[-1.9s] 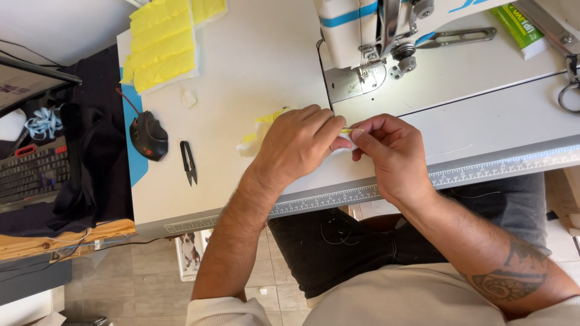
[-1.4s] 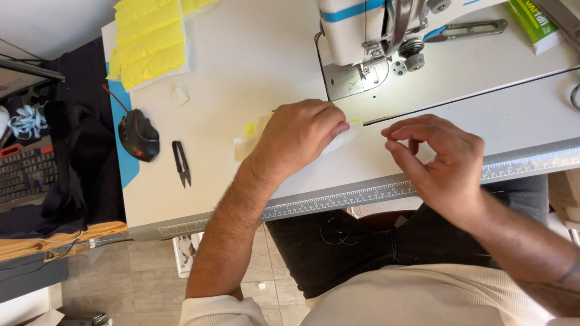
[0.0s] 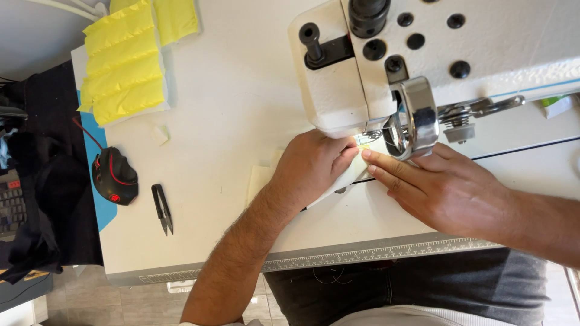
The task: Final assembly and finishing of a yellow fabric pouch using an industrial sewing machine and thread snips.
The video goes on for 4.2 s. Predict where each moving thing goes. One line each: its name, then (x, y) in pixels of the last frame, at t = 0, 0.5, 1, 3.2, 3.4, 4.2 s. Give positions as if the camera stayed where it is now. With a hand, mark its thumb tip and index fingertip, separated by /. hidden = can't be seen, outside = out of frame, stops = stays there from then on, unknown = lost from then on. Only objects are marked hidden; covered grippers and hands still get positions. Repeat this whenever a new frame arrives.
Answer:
yellow fabric pouch with black zipper and white lining: (322, 179) (325, 177) (325, 169) (322, 159) (322, 161) (322, 167)
left hand: (354, 150)/(343, 153) (355, 140)/(338, 143) (341, 134)/(326, 136) (352, 122)/(328, 129) (351, 125)/(326, 133) (340, 128)/(320, 135)
right hand: (387, 189)/(372, 169) (390, 181)/(373, 149) (391, 176)/(371, 146) unknown

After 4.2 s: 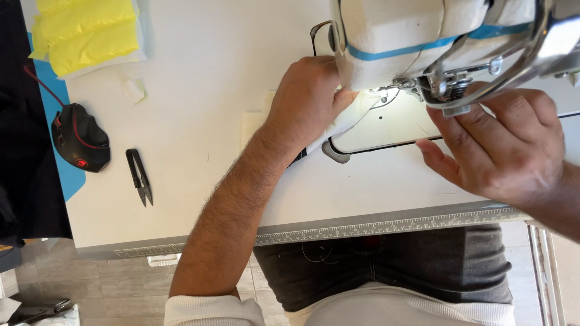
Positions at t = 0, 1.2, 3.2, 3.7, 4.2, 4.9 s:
yellow fabric pouch with black zipper and white lining: (326, 129) (328, 130) (325, 111) (255, 164) (215, 250) (235, 289)
silver metal thread snips: hidden hidden (529, 46) (529, 46) (438, 127) (334, 219)
left hand: (350, 85)/(328, 92) (361, 89)/(332, 95) (339, 59)/(338, 66) (256, 119)/(252, 122) (236, 210)/(229, 211) (281, 283)/(285, 274)

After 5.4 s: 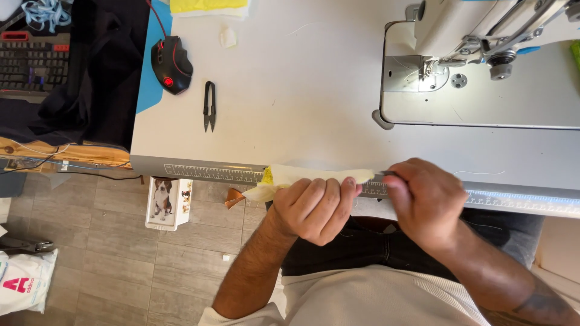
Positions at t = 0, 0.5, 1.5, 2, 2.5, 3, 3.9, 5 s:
yellow fabric pouch with black zipper and white lining: (308, 178) (316, 188) (328, 191) (329, 193) (361, 184) (375, 187) (378, 193) (412, 254)
silver metal thread snips: (388, 174) (408, 221) (413, 224) (434, 219) (454, 215) (470, 202) (523, 131) (523, 131)
left hand: (348, 185)/(354, 181) (368, 232)/(366, 238) (383, 233)/(373, 239) (392, 232)/(381, 241) (362, 237)/(333, 194) (367, 212)/(368, 214) (374, 227)/(365, 177) (421, 208)/(395, 221)
right hand: (386, 177)/(389, 173) (395, 230)/(399, 226) (402, 234)/(406, 228) (468, 231)/(436, 196) (427, 216)/(424, 208) (454, 193)/(461, 187) (423, 164)/(426, 156) (422, 198)/(426, 214)

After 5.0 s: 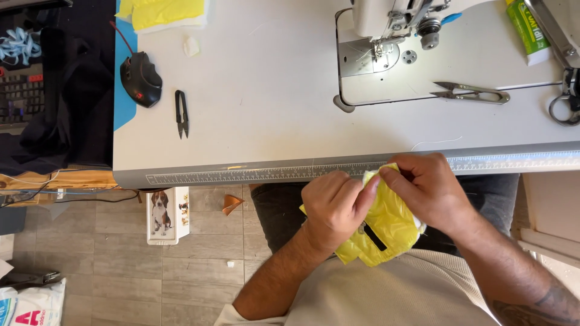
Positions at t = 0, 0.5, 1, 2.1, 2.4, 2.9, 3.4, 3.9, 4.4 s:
yellow fabric pouch with black zipper and white lining: (381, 222) (377, 200) (373, 192) (369, 187) (326, 150) (330, 80) (332, 77) (314, 67) (317, 95)
left hand: (378, 176)/(358, 192) (376, 174)/(371, 180) (374, 182)/(371, 174) (356, 196)/(353, 174) (320, 146)/(336, 134) (350, 70)/(370, 55) (345, 15)/outside (364, 95)/(373, 77) (367, 92)/(369, 80)
right hand: (387, 169)/(394, 184) (381, 183)/(386, 184) (378, 189)/(376, 182) (384, 167)/(388, 168) (364, 143)/(367, 143) (374, 95)/(378, 103) (376, 92)/(378, 103) (377, 94)/(377, 98) (381, 91)/(380, 97)

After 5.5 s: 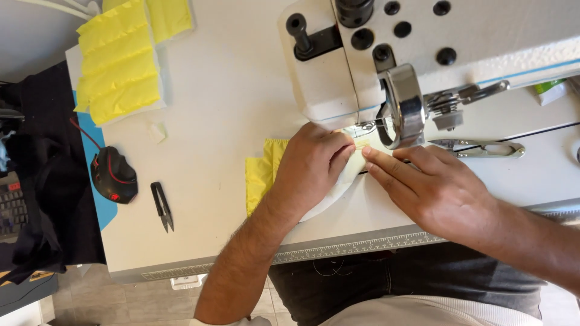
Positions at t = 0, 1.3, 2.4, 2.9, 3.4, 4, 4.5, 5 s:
yellow fabric pouch with black zipper and white lining: (308, 177) (302, 165) (302, 161) (303, 158) (302, 156) (302, 159) stops
left hand: (352, 146)/(344, 153) (341, 120)/(322, 126) (343, 118)/(320, 124) (332, 113)/(331, 114) (337, 114)/(332, 108) (340, 113)/(319, 124) (347, 117)/(332, 119) (344, 117)/(326, 120)
right hand: (389, 173)/(369, 162) (375, 165)/(363, 141) (373, 165)/(361, 145) unknown

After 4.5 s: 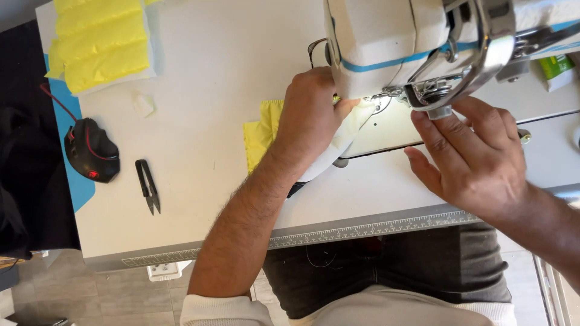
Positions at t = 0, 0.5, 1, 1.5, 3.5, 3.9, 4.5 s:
yellow fabric pouch with black zipper and white lining: (310, 143) (309, 142) (310, 144) (309, 144) (308, 135) (237, 205) (238, 290)
silver metal thread snips: (524, 136) (524, 136) (524, 136) (524, 136) (524, 136) (524, 136) outside
left hand: (355, 99)/(340, 100) (352, 98)/(334, 100) (358, 104)/(340, 100) (357, 102)/(340, 99) (341, 74)/(341, 78) (236, 156)/(232, 156) (264, 265)/(262, 263)

